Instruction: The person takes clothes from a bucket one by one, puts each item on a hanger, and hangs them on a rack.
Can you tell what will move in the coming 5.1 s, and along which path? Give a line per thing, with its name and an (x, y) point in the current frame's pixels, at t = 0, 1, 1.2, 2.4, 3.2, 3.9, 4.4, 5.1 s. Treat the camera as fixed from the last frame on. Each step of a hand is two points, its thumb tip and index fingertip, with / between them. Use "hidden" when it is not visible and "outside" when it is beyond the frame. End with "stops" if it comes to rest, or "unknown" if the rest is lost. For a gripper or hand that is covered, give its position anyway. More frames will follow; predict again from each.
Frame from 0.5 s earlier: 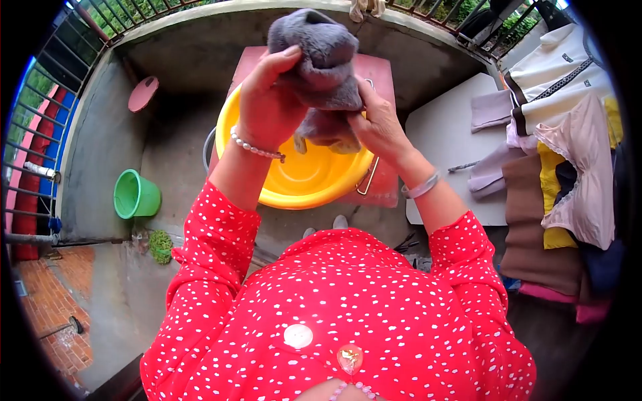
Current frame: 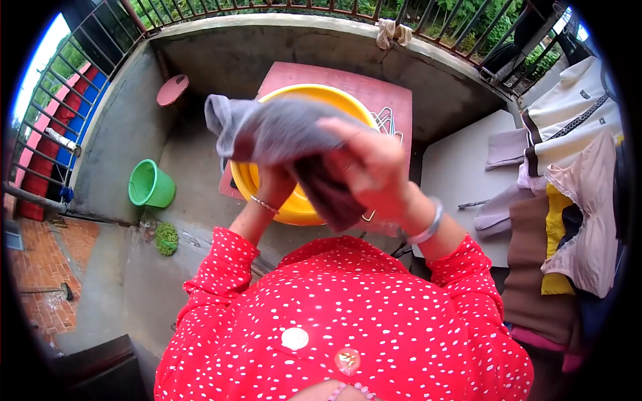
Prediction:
gray-purple towel: (293, 145) (163, 288) (193, 271) (235, 222) (287, 174) (305, 206) (324, 198) (331, 204)
yellow plastic bucket: (299, 165) (300, 102) (310, 78) (306, 71) stops
pale blue wire hanger: hidden hidden hidden (392, 151) (333, 133) (320, 132) (328, 119) (355, 112)
left hand: (294, 148)/(291, 123) (125, 269)/(99, 252) (192, 237)/(159, 224) (261, 223)/(248, 200) (318, 179)/(315, 158) (307, 193)/(315, 183) (283, 185)/(282, 178) (303, 181)/(287, 173)
right hand: (334, 157)/(327, 133) (351, 98)/(347, 103) (352, 80)/(346, 88) (405, 178)/(407, 166) (320, 134)/(312, 133) (326, 112)/(318, 124) (334, 99)/(328, 113) (351, 91)/(345, 107)

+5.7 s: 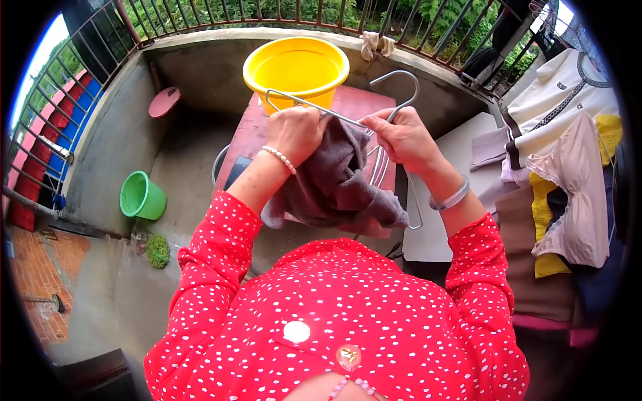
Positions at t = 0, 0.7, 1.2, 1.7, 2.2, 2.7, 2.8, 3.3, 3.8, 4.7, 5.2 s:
gray-purple towel: (336, 180) (377, 185) (390, 211) (404, 218) (415, 233) (458, 269) (470, 270) (518, 289) (590, 266) (579, 274) (583, 259)
pale blue wire hanger: (373, 130) (419, 127) (423, 156) (438, 153) (442, 179) (502, 204) (513, 214) (601, 230) hidden hidden hidden
left hand: (327, 118)/(313, 121) (289, 119)/(295, 101) (345, 131)/(325, 134) (352, 128)/(330, 135) (364, 154)/(342, 157) (436, 165)/(410, 164) (448, 169)/(423, 166) (512, 185)/(528, 144) (470, 211)/(477, 194) (419, 199)/(423, 190) (405, 190)/(409, 181)
right hand: (369, 116)/(360, 127) (419, 106)/(413, 120) (440, 147)/(441, 146) (474, 228)/(490, 215) (486, 248)/(485, 245) (534, 284)/(531, 273) (533, 299)/(533, 286) unknown

